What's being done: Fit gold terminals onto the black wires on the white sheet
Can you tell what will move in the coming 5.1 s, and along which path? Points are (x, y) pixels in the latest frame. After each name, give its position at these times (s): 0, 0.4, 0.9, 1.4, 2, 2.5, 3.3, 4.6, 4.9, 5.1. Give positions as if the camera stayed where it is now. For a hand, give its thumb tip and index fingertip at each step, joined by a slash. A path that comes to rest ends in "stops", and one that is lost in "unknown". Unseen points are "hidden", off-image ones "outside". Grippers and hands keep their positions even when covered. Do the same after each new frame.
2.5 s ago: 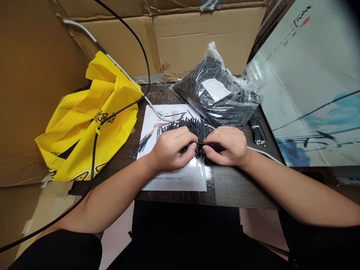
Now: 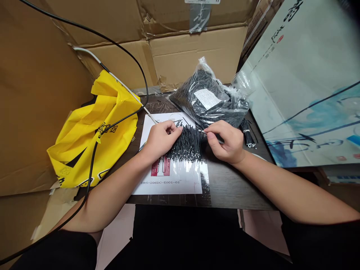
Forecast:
black wire with gold tip: (203, 132) (203, 132) (181, 122) hidden hidden hidden hidden hidden hidden hidden
black wire with gold tip: hidden hidden hidden hidden hidden (170, 121) (207, 153) (178, 128) stops
left hand: (183, 128)/(175, 136) (185, 129)/(176, 139) (207, 182)/(190, 179) (206, 193)/(188, 189) (202, 186)/(185, 184) (164, 131)/(171, 127) (200, 162)/(206, 154) (180, 132)/(182, 129) (180, 133)/(181, 133) (177, 132)/(180, 132)
right hand: (209, 137)/(206, 133) (208, 136)/(205, 133) (186, 126)/(182, 126) (139, 144)/(145, 145) (145, 139)/(147, 141) (175, 116)/(167, 107) (214, 104)/(215, 105) (224, 92)/(219, 90) (233, 63)/(222, 61) (211, 100)/(205, 99)

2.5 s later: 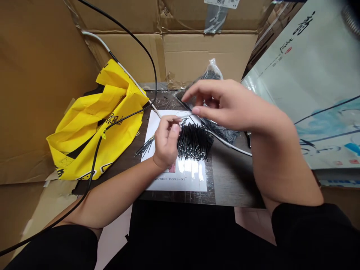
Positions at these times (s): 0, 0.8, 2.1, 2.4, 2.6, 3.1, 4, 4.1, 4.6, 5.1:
black wire with gold tip: (183, 117) (217, 151) (189, 124) (190, 126) (189, 126) (199, 132) (199, 134) stops
left hand: (178, 126)/(183, 123) (209, 159)/(216, 152) (191, 129)/(192, 126) (191, 129)/(191, 130) (189, 128)/(190, 129) (196, 134)/(195, 134) (198, 136)/(197, 135) (197, 136)/(197, 136) (197, 137)/(197, 136) (199, 140)/(199, 138)
right hand: (192, 111)/(185, 102) (221, 105)/(221, 106) (232, 94)/(227, 92) (247, 67)/(236, 64) (226, 100)/(218, 98) (205, 135)/(204, 134) (202, 138)/(202, 136) (202, 138)/(202, 136) (200, 139)/(201, 135) (199, 140)/(200, 135)

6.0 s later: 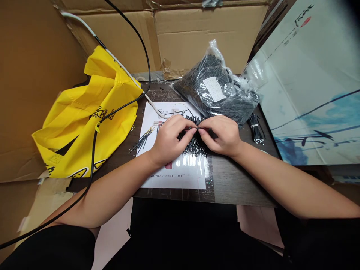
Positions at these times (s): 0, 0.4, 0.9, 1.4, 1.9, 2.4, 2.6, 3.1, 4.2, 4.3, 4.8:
black wire with gold tip: (197, 127) (198, 127) (201, 122) (205, 119) (204, 120) (204, 122) (203, 123) (195, 112) hidden hidden hidden
left hand: (194, 131)/(195, 129) (194, 131)/(195, 129) (192, 127)/(193, 126) (187, 119)/(187, 121) (189, 123)/(178, 136) (191, 124)/(180, 136) (194, 124)/(180, 138) (217, 176)/(195, 173) (214, 195)/(192, 184) (214, 191)/(191, 182) (192, 136)/(193, 130)
right hand: (201, 132)/(199, 129) (201, 133)/(200, 130) (210, 128)/(210, 110) (216, 124)/(205, 118) (213, 124)/(205, 123) (212, 125)/(204, 125) (211, 125)/(205, 126) (201, 118)/(196, 114) (129, 129)/(132, 130) (132, 121)/(133, 123) (207, 128)/(199, 126)

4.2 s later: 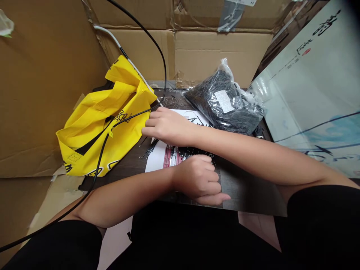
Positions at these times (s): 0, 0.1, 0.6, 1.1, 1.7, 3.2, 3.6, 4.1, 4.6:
black wire with gold tip: hidden hidden (213, 136) (207, 131) (201, 119) (205, 132) stops
left hand: (227, 199)/(205, 188) (227, 195)/(205, 186) (208, 143)/(210, 137) (204, 134)/(206, 131) (200, 131)/(201, 127) (204, 136)/(202, 138) stops
right hand: (148, 132)/(149, 133) (154, 125)/(152, 127) (220, 136)/(214, 134) (247, 120)/(246, 104) (231, 115)/(231, 117) (214, 129)/(213, 130) (215, 132)/(213, 134) (215, 133)/(214, 134) (217, 135)/(216, 137)

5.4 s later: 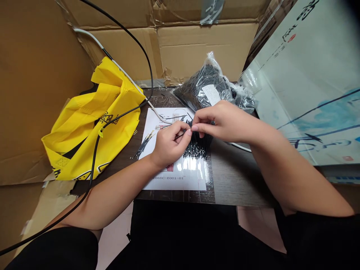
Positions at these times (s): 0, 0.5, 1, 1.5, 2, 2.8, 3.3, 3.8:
black wire with gold tip: (191, 129) (192, 125) (186, 123) (189, 113) (191, 113) hidden hidden hidden
left hand: (191, 133)/(189, 134) (191, 131)/(189, 133) (188, 127)/(187, 133) (188, 125)/(189, 130) (185, 128)/(187, 137) (212, 195)/(198, 186) (206, 182)/(195, 176) (193, 135)/(194, 131)
right hand: (194, 129)/(198, 133) (196, 125)/(198, 125) (187, 119)/(189, 122) (189, 115)/(195, 121) (194, 115)/(195, 116) (142, 140)/(142, 143) (146, 135)/(150, 135) (202, 131)/(195, 129)

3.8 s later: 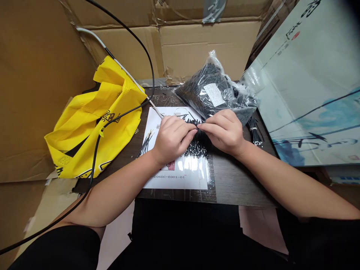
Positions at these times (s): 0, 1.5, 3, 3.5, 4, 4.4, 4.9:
black wire with gold tip: (197, 127) (179, 114) (196, 127) (196, 128) (196, 127) (197, 129) (198, 131)
left hand: (194, 133)/(196, 129) (180, 118)/(181, 120) (194, 131)/(193, 130) (193, 130)/(194, 129) (193, 129)/(194, 129) (195, 131)/(196, 130) (197, 135)/(197, 131)
right hand: (203, 129)/(197, 127) (221, 105)/(222, 113) (207, 127)/(200, 124) (205, 130)/(199, 129) (205, 129)/(198, 128) (202, 131)/(198, 129) (199, 133)/(201, 131)

